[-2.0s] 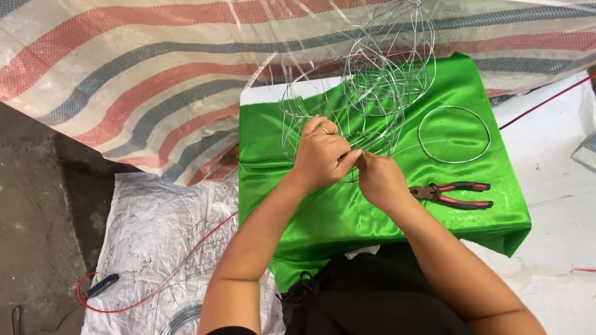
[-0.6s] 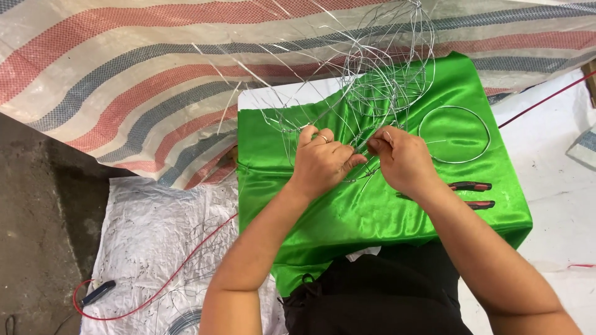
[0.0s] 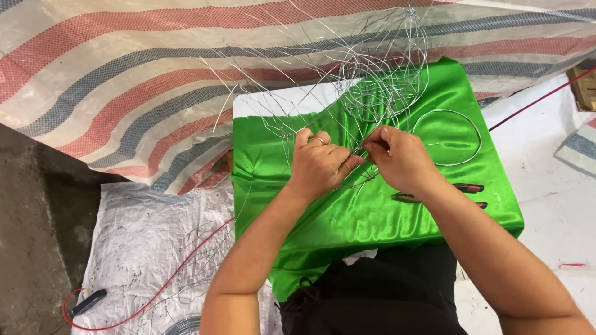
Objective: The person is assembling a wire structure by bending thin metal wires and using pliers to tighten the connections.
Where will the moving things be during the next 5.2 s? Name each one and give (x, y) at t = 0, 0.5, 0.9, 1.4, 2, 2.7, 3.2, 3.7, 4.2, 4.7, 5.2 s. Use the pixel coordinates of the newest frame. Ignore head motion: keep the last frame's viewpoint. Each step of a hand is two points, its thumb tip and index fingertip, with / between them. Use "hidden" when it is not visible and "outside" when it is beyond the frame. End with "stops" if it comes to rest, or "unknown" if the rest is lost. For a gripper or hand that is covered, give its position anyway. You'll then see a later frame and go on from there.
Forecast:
unfinished wire frame with loose ends: (328, 126) (329, 125) (335, 126) (341, 124) (352, 126) (379, 144) (383, 148) (373, 146) (377, 147) (432, 155) (387, 123)
green satin cloth: (371, 175) (371, 175) (371, 175) (371, 175) (371, 175) (372, 178) (371, 177) (360, 169) (367, 169) (368, 169) (364, 164)
left hand: (361, 158)/(341, 160) (360, 159)/(350, 162) (359, 162)/(353, 163) (359, 161)/(351, 163) (373, 179)/(372, 162) (399, 198)/(368, 195) (390, 204)/(366, 208) (400, 203)/(378, 199) (289, 166)/(293, 155) (306, 118)/(291, 96) (296, 104)/(280, 83)
right hand: (370, 146)/(368, 149) (369, 152)/(368, 155) (366, 153)/(363, 157) (387, 185)/(381, 188) (381, 186)/(393, 195) (382, 110)/(398, 114) (410, 106)/(430, 98) (386, 186)/(392, 152) (389, 177)/(382, 174) (509, 195)/(496, 173) (437, 149)/(427, 136)

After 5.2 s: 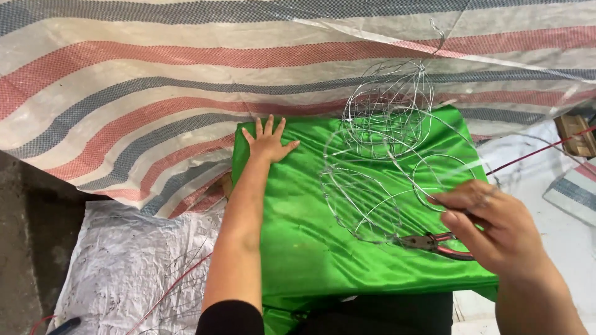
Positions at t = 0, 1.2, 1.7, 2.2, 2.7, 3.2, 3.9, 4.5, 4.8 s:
unfinished wire frame with loose ends: (396, 181) (351, 187) (344, 187) (341, 185) (350, 183) (352, 185) (352, 183) (354, 191) (356, 192)
left hand: (299, 141)/(283, 119) (348, 224)/(338, 231) (341, 224)/(340, 233) (350, 231)/(342, 227) (342, 225)/(339, 228) (341, 220)/(337, 215) (336, 221)/(336, 224) (337, 230)/(338, 222) (343, 248)/(338, 234)
right hand: (446, 215)/(435, 199) (354, 235)/(344, 231) (352, 223)/(362, 230) (349, 223)/(362, 224) (342, 219)/(354, 212) (345, 206)/(356, 203) (352, 213)/(363, 214) (373, 178)/(363, 181) (370, 144)/(378, 143)

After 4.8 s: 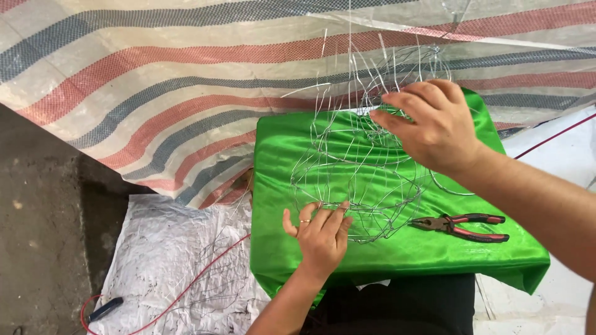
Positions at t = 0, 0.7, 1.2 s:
left hand: (351, 217)/(347, 206) (371, 198)/(370, 200) (365, 206)/(371, 190)
right hand: (372, 115)/(380, 113) (374, 119)/(364, 123) (351, 141)/(346, 137)

